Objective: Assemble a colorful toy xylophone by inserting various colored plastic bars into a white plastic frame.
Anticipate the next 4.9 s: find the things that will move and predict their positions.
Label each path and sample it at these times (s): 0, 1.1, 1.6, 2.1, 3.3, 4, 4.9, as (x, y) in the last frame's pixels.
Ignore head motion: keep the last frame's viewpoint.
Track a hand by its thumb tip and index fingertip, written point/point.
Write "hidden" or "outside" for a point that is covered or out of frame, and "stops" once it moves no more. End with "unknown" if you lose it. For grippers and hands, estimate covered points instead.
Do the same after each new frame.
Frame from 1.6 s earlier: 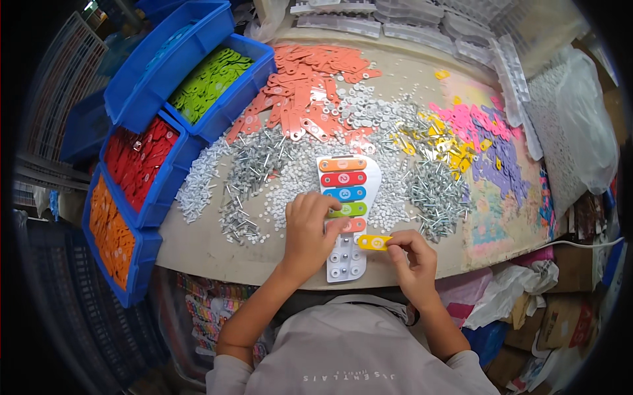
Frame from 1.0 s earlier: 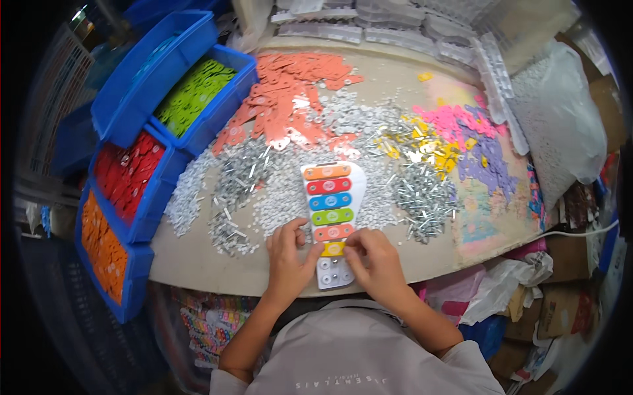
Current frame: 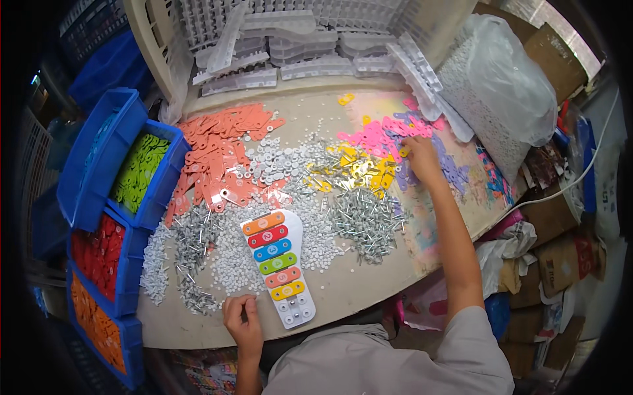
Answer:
pink xylophone bar: hidden hidden (402, 150) (311, 299) (292, 303) stops
purple xylophone bar: hidden hidden hidden hidden hidden (396, 209) (313, 318)
left hand: (248, 300)/(251, 301) (249, 298)/(251, 299) (251, 298)/(253, 299) (269, 303)/(256, 289) (268, 304)/(262, 296) (269, 303)/(266, 297) (303, 324)/(299, 327)
right hand: (410, 152)/(405, 143) (397, 153)/(403, 151) (403, 151)/(407, 154) (330, 289)/(325, 279) (405, 204)/(410, 204) (396, 212)/(403, 208) (326, 319)/(319, 320)

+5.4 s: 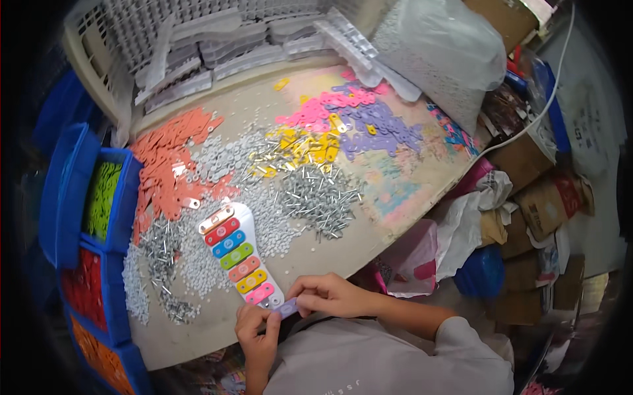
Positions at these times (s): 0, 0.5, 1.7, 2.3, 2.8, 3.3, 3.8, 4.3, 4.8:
purple xylophone bar: hidden hidden (368, 172) (271, 317) (269, 307) stops
left hand: (276, 315)/(271, 319) (215, 314)/(209, 307) (223, 315)/(215, 307) (272, 316)/(267, 320) (267, 305)/(257, 309) (271, 308)/(259, 307) (181, 320)/(178, 319) (150, 307)/(147, 310) (170, 313)/(167, 311)
right hand: (299, 303)/(291, 304) (447, 137)/(445, 137) (369, 181)/(369, 169) (286, 311)/(288, 303) (288, 295)/(295, 290) (292, 294)/(297, 290) (301, 270)/(310, 273) (307, 257)/(311, 258) (359, 168)/(360, 165)

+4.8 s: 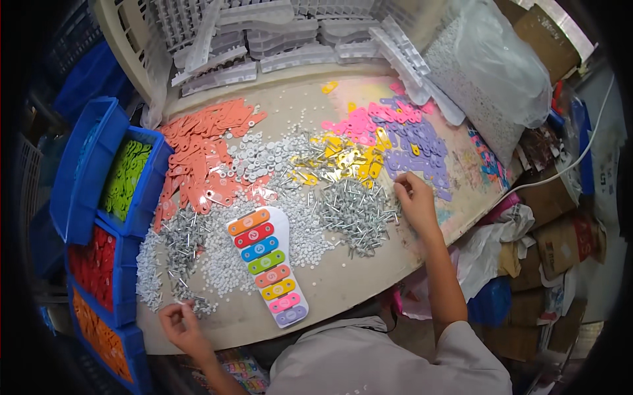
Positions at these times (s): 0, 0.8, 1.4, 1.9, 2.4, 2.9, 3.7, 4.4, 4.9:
left hand: (182, 303)/(179, 301) (231, 296)/(231, 292) (230, 294)/(231, 291) (231, 295)/(231, 291) (233, 294)/(233, 290) (229, 263)/(232, 256) (242, 219)/(240, 221) (255, 214)/(248, 220) (173, 220)/(169, 214)
right hand: (397, 187)/(398, 183) (390, 155)/(392, 151) (343, 164)/(343, 159) (340, 142)/(340, 138) (350, 142)/(351, 137) (302, 189)/(309, 193) (272, 207)/(279, 207) (275, 205)/(294, 208) (320, 172)/(327, 175)

